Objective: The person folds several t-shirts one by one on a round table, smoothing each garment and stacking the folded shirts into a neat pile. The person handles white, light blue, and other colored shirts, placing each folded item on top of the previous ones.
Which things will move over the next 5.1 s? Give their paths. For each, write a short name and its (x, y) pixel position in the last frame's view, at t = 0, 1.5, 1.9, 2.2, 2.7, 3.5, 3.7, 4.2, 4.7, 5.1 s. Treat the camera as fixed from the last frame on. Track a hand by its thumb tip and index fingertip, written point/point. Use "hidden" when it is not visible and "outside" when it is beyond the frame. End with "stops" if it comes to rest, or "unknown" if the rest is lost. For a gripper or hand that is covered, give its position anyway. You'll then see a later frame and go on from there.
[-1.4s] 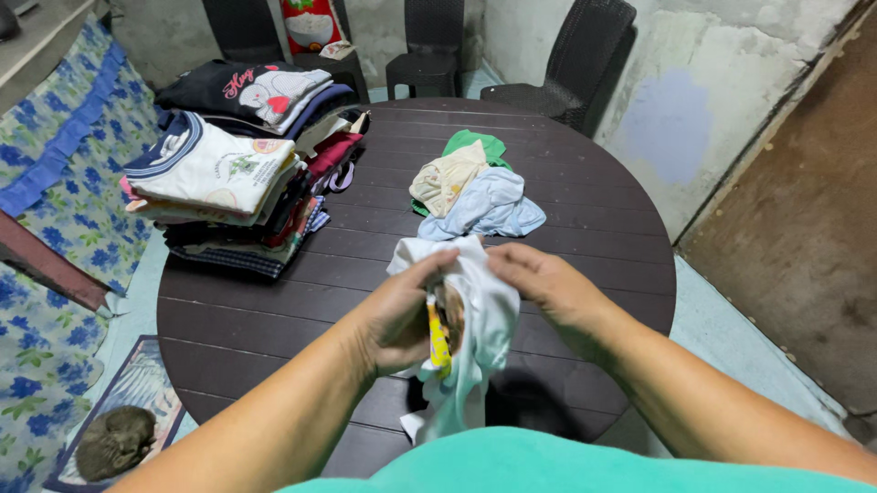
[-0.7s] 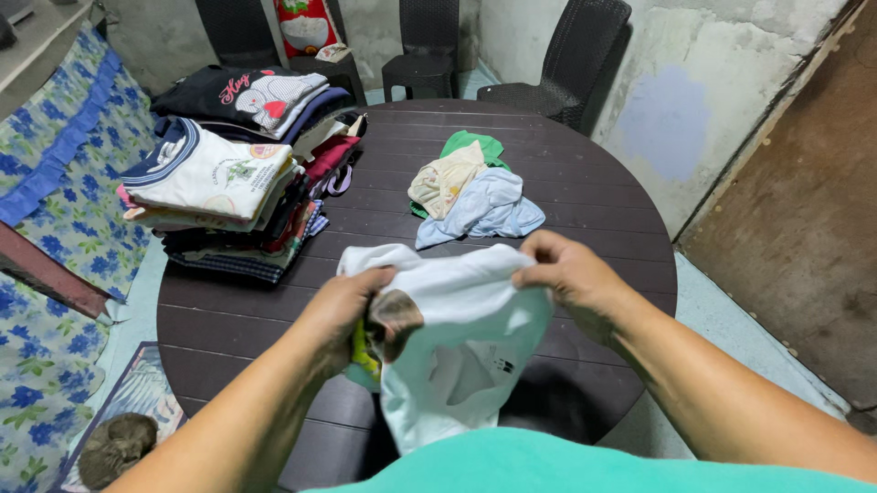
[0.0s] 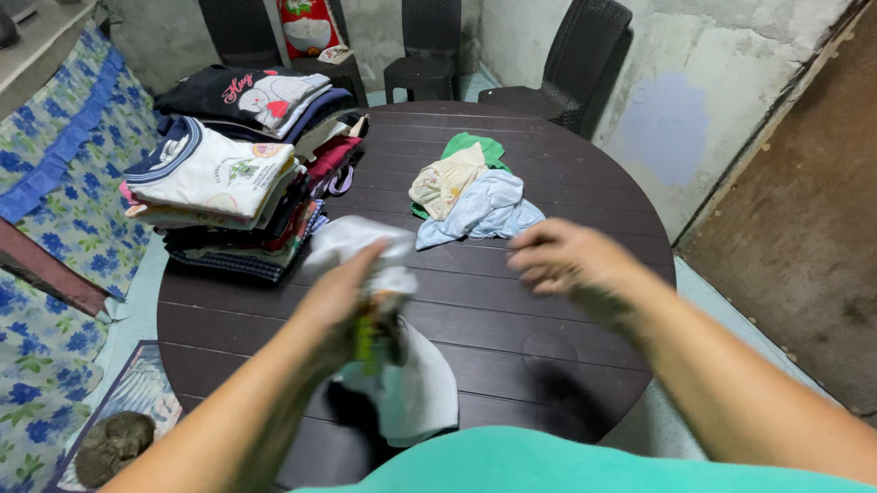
white t-shirt with yellow print: (391, 336) (518, 285) (465, 348) (463, 360) (477, 342) (492, 318) (498, 319) (478, 326) (459, 327) (462, 319)
left hand: (384, 242)/(398, 275) (383, 319)/(383, 306) (374, 322)/(358, 323) (368, 358)/(348, 312) (417, 365)/(417, 360) (409, 250)/(430, 273) (406, 311)/(402, 273) (386, 297)/(374, 299) (336, 302)/(324, 302) (324, 279)/(329, 303)
right hand: (521, 262)/(520, 250) (587, 142)/(601, 138) (543, 331)/(540, 315) (538, 312)/(530, 310) (508, 285)/(504, 283) (569, 254)/(564, 248) (585, 249)/(581, 245) (574, 260)/(575, 260) (574, 272)/(579, 270) (563, 244)/(541, 250)

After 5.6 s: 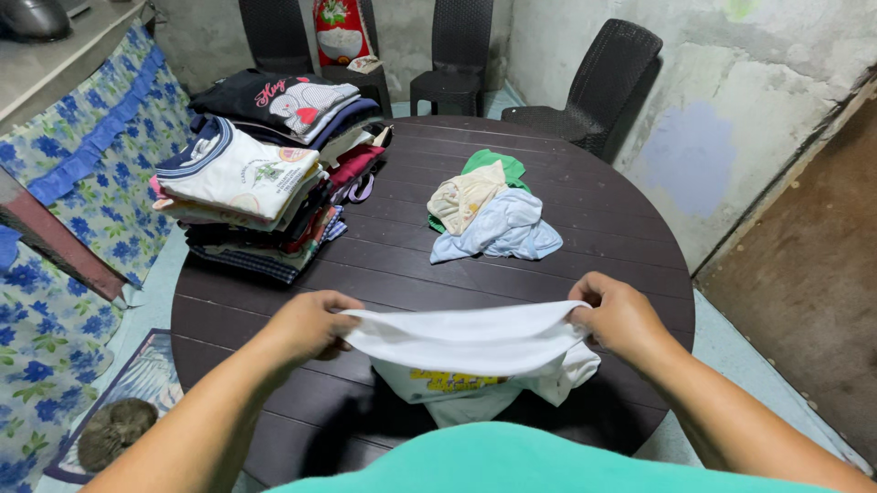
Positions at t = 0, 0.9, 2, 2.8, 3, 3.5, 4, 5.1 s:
white t-shirt with yellow print: (473, 356) (487, 351) (505, 260) (503, 362) (506, 362) (508, 357) (497, 363) (468, 386)
left hand: (356, 322)/(362, 319) (463, 277)/(469, 253) (354, 211)/(347, 193) (423, 441)/(404, 438) (437, 456)/(412, 458) (391, 447)/(373, 452) (393, 430)/(391, 448) (375, 450)/(376, 452)
right hand: (571, 317)/(573, 310) (492, 284)/(497, 282) (655, 168)/(643, 158) (652, 361)/(629, 366) (638, 362)/(619, 367) (505, 435)/(495, 440) (439, 437)/(455, 446) outside

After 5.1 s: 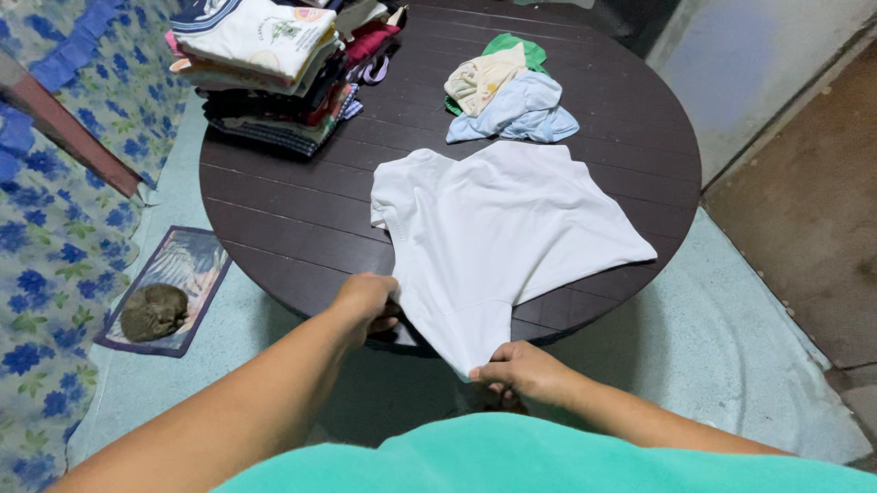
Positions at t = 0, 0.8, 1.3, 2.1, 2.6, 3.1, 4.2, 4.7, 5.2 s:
white t-shirt with yellow print: (486, 233) (490, 240) (483, 240) (501, 207) (485, 202) (490, 119) (501, 203) stops
left hand: (401, 288)/(402, 291) (379, 293)/(366, 289) (415, 347)/(417, 330) (399, 258)/(404, 257) (391, 239)/(374, 253) (311, 113)/(305, 102) (400, 282)/(400, 279) (412, 282)/(407, 279) (486, 276)/(459, 244)
right hand: (472, 371)/(485, 381) (475, 368)/(487, 375) (634, 282)/(628, 272) (642, 200)/(639, 203) (585, 190)/(592, 190) (634, 45)/(628, 45) (621, 216)/(616, 216) (631, 210)/(627, 212) (597, 217)/(589, 205)

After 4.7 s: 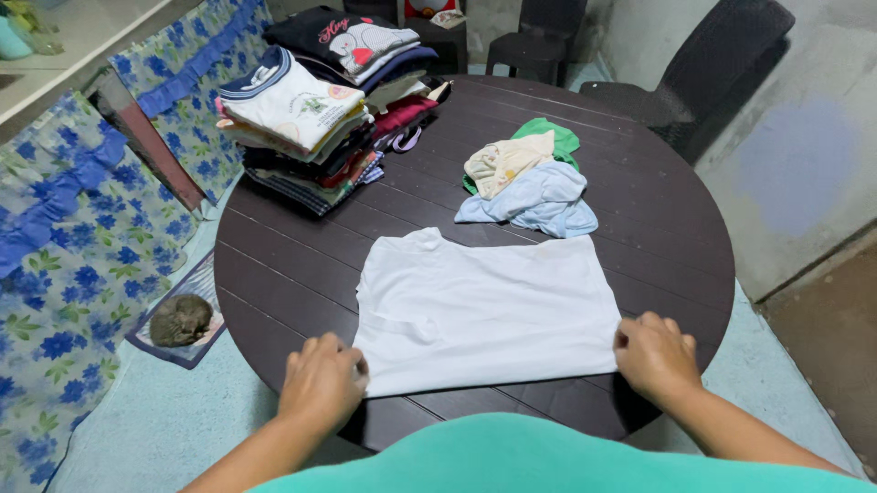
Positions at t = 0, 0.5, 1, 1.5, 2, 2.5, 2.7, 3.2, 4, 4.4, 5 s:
white t-shirt with yellow print: (486, 312) (481, 315) (484, 312) (474, 311) (479, 314) (479, 310) (467, 313) (469, 319) (476, 317) (481, 321) (471, 332)
left hand: (361, 380)/(359, 375) (436, 393)/(423, 347) (364, 323)/(358, 305) (363, 322)/(356, 317) (362, 339)/(368, 346) (352, 279)/(346, 281) (372, 246)/(363, 252) (387, 248)/(380, 247) (393, 230)/(388, 232) (384, 268)/(382, 264) (374, 287)/(366, 284)
right hand: (625, 346)/(622, 346) (575, 350)/(572, 333) (523, 324)/(523, 319) (415, 330)/(420, 320) (425, 353)/(419, 343) (513, 293)/(509, 286) (550, 262)/(547, 261) (553, 276)/(556, 259) (558, 250)/(557, 245) (593, 284)/(594, 279) (568, 300)/(566, 292)

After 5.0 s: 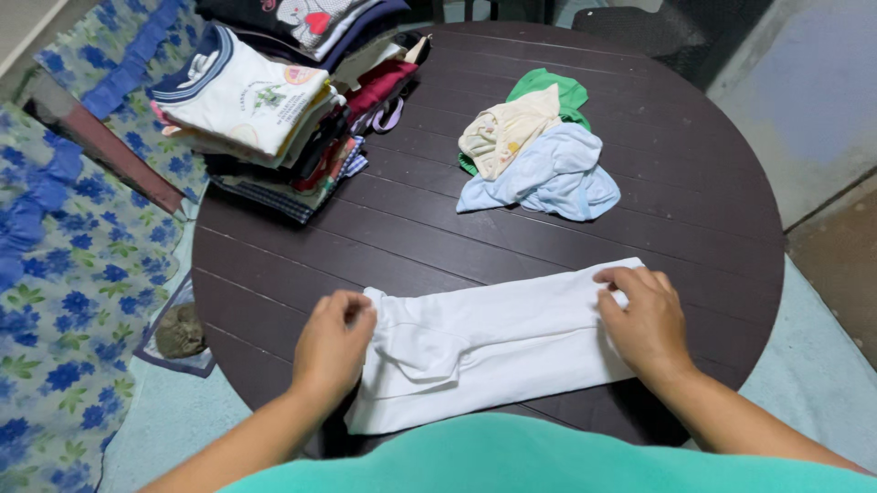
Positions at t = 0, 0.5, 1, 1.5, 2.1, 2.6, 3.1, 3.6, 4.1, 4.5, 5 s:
left hand: (376, 311)/(367, 305) (335, 294)/(342, 315) (344, 301)/(330, 286) (374, 339)/(377, 329) (399, 321)/(393, 313) (398, 299)/(394, 293) (396, 275)/(392, 273) (373, 338)/(370, 337) (353, 371)/(355, 363) (356, 394)/(357, 382) (365, 315)/(350, 285)
right hand: (605, 294)/(601, 282) (583, 308)/(576, 278) (584, 310)/(578, 280) (423, 348)/(423, 337) (438, 333)/(435, 332) (439, 303)/(436, 304) (438, 320)/(433, 315) (436, 319)/(429, 316) (443, 347)/(437, 337) (445, 369)/(437, 359) (426, 320)/(433, 299)

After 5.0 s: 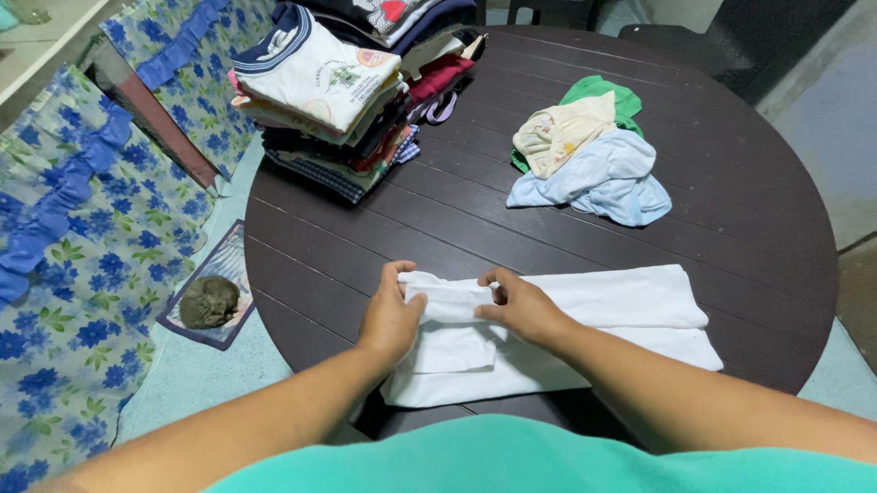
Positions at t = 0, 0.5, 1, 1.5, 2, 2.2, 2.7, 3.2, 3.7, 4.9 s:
white t-shirt with yellow print: (548, 336) (541, 338) (540, 343) (541, 345) (555, 339) (551, 334) (508, 337) (477, 336) (473, 338) (480, 335)
left hand: (423, 297)/(410, 268) (407, 286)/(386, 284) (392, 273)/(375, 299) (409, 282)/(390, 313) (461, 313)/(444, 296) (535, 372)/(512, 316) (523, 286)/(544, 301) (442, 325)/(434, 304) (417, 318)/(392, 293) (486, 335)/(442, 292)
right hand: (479, 308)/(485, 290) (530, 286)/(532, 274) (618, 303)/(621, 275) (622, 309)/(626, 278) (687, 317)/(722, 305) (676, 322)/(707, 317) (532, 335)/(534, 322) (557, 344)/(559, 349) (550, 324)/(565, 321) (530, 324)/(552, 306)

